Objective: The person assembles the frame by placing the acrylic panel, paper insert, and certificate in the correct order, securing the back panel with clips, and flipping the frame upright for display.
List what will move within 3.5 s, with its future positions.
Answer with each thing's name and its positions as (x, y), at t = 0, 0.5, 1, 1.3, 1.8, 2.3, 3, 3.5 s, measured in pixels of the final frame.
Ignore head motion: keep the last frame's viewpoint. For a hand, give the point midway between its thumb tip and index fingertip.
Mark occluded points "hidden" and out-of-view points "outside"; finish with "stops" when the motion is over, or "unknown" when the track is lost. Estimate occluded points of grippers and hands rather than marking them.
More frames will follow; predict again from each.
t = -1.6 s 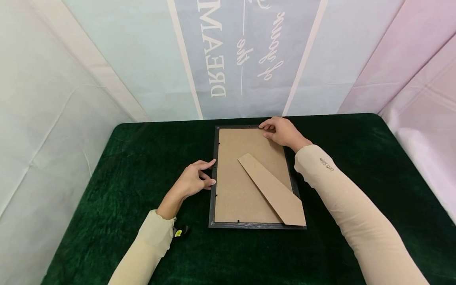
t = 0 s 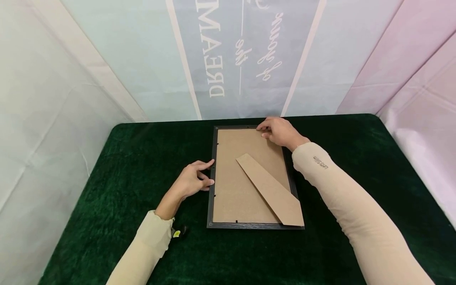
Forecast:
black picture frame: (253, 174) (253, 174) (253, 174) (253, 174) (253, 174) (256, 175) (258, 171) (257, 161)
left hand: (217, 172) (217, 173) (219, 173) (219, 173) (217, 173) (220, 171) (222, 166) (225, 160)
right hand: (264, 133) (262, 146) (255, 171) (257, 176) (263, 180) (266, 179) (270, 173) (275, 161)

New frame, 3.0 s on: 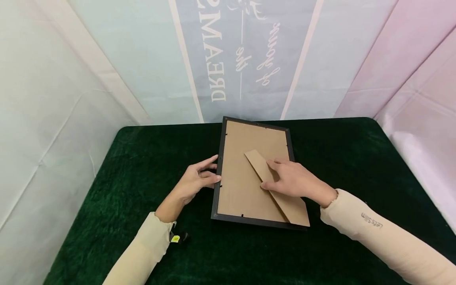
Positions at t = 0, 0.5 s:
black picture frame: (258, 171) (256, 162)
right hand: (269, 173) (273, 161)

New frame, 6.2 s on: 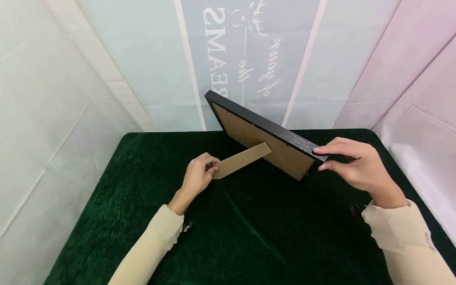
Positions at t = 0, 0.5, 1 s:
left hand: (221, 166) (219, 146) (236, 112)
right hand: (323, 161) (309, 174) (307, 177)

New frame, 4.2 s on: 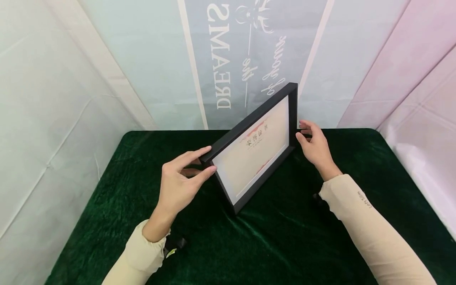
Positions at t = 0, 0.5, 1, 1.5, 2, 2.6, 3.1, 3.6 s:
black picture frame: (252, 147) (253, 146) (256, 146) (262, 148) (268, 144) (260, 137) (260, 141) (259, 142)
left hand: (216, 159) (215, 155) (214, 151) (218, 147) (215, 132) (199, 107) stops
right hand: (303, 125) (301, 116) (305, 117) (317, 123) (325, 129) (321, 138) (322, 145) (323, 145)

